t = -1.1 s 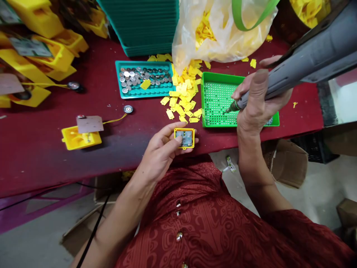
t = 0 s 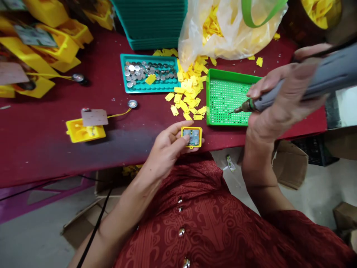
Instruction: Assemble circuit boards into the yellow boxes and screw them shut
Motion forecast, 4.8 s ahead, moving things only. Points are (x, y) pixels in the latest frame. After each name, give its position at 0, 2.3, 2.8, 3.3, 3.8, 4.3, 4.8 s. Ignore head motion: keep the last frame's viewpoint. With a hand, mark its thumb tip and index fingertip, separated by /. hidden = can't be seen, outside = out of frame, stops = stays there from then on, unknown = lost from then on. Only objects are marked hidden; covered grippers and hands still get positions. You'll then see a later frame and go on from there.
grey electric screwdriver: (312, 80) (262, 128) stops
yellow plastic box: (191, 137) (140, 145) (138, 136) (138, 134) (136, 134) (137, 135) (146, 147)
left hand: (197, 133)/(195, 123) (148, 143)/(153, 127) (130, 124)/(142, 119) (126, 123)/(138, 119) (126, 124)/(137, 118) (130, 125)/(138, 121) (140, 126)/(151, 134)

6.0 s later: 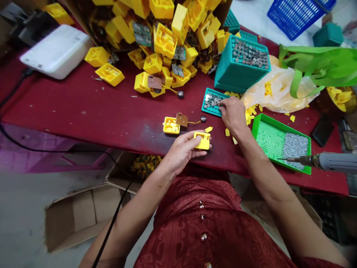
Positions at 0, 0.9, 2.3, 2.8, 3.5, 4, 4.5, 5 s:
yellow plastic box: (202, 141) (203, 141) (198, 142) (198, 141) (195, 142) (197, 140) (206, 142) (208, 147)
small yellow battery cover: (209, 129) (209, 129) (209, 129) (209, 129) (209, 130) (211, 136) (210, 142) (208, 142)
silver button batteries: hidden (203, 138) (196, 138) (195, 138) (192, 139) (196, 137) hidden hidden
left hand: (206, 136)/(207, 134) (209, 142)/(206, 132) (204, 143)/(203, 135) (204, 142)/(203, 135) (200, 143)/(198, 135) (203, 142)/(197, 130) (212, 145)/(207, 132) (213, 141)/(210, 137)
right hand: (222, 106)/(218, 107) (207, 139)/(206, 140) (212, 135)/(207, 136) (214, 134)/(211, 134) (211, 130)/(207, 130) (213, 134)/(211, 133) (213, 142)/(214, 140) (212, 142)/(214, 143)

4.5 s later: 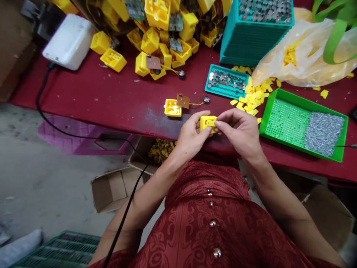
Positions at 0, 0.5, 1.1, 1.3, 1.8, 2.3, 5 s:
grey electric screwdriver: (341, 143) (341, 143) (341, 143) (341, 143) outside outside hidden
yellow plastic box: (208, 124) (210, 129) (212, 138) (222, 139) (233, 133) (243, 134) (247, 146)
small yellow battery cover: (211, 123) (210, 124) (212, 135) (220, 136) (230, 131) (239, 132) (246, 143)
left hand: (214, 127)/(210, 114) (214, 122)/(213, 119) (218, 143)/(215, 128) (229, 145)/(224, 129) (245, 141)/(233, 123) (255, 140)/(243, 125) (254, 145)/(256, 137)
right hand: (215, 123)/(216, 121) (214, 123)/(216, 124) (214, 134)/(214, 132) (223, 138)/(224, 134) (341, 115)/(337, 87) outside unknown

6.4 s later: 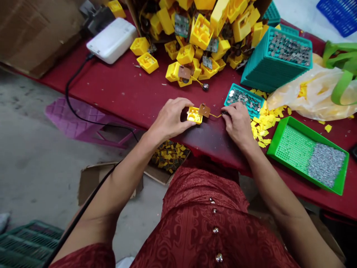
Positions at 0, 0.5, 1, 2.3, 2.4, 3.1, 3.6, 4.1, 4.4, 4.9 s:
yellow plastic box: (194, 115) (202, 122) (204, 124) (227, 139) (227, 138) (220, 141) (218, 142) (214, 138) (217, 137) (219, 138)
circuit board with wired buzzer: (204, 111) (212, 120) (212, 121) (233, 122) (233, 123) (222, 130) (221, 131) (215, 126) (218, 123) (221, 126)
left hand: (194, 123)/(194, 108) (200, 131)/(205, 116) (205, 117)/(204, 116) (231, 143)/(230, 129) (232, 142)/(231, 129) (234, 145)/(222, 132) (230, 149)/(223, 134) (219, 142)/(221, 131) (221, 140)/(222, 129) (225, 141)/(225, 130)
right hand: (226, 114)/(220, 111) (236, 122)/(231, 122) (230, 127)/(226, 127) (231, 141)/(226, 141) (231, 141)/(230, 142) (243, 140)/(244, 133) (237, 135)/(235, 132) (218, 142)/(215, 141) (222, 142)/(217, 140) (226, 143)/(222, 141)

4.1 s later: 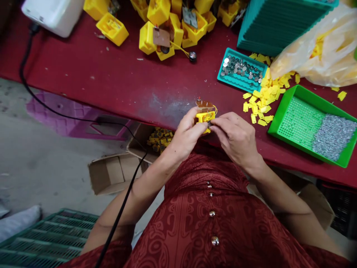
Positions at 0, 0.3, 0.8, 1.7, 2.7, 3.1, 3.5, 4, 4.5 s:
yellow plastic box: (205, 121) (208, 119) (210, 121) (214, 136) (210, 131) (207, 135) (211, 137) (214, 133) (212, 134)
circuit board with wired buzzer: (205, 106) (207, 102) (210, 105) (219, 118) (214, 111) (211, 148) (220, 140) (214, 120) (222, 142)
left hand: (211, 125)/(213, 112) (214, 122)/(215, 109) (218, 124)/(218, 110) (229, 143)/(225, 123) (225, 129)/(217, 122) (212, 133)/(216, 123) (217, 134)/(223, 128) (240, 134)/(229, 126) (215, 140)/(220, 122)
right hand: (211, 125)/(208, 124) (216, 125)/(210, 123) (220, 126)/(215, 123) (231, 105)/(222, 102) (223, 110)/(216, 113) (222, 149)/(211, 149) (227, 140)/(221, 141) (224, 122)/(219, 124) (230, 143)/(222, 143)

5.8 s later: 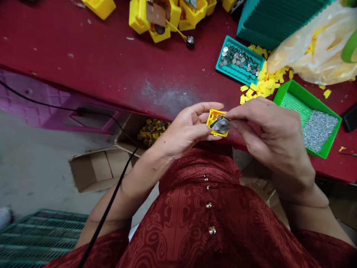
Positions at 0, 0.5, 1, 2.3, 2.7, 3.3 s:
yellow plastic box: (218, 123) (220, 122) (220, 124) (238, 121) (247, 122) (257, 119)
circuit board with wired buzzer: (221, 125) (223, 123) (224, 126) (238, 121) (247, 122) (257, 119)
left hand: (223, 131)/(222, 109) (229, 131)/(228, 108) (229, 136)/(229, 109) (244, 122)/(242, 107) (261, 124)/(250, 109) (270, 119)/(261, 108)

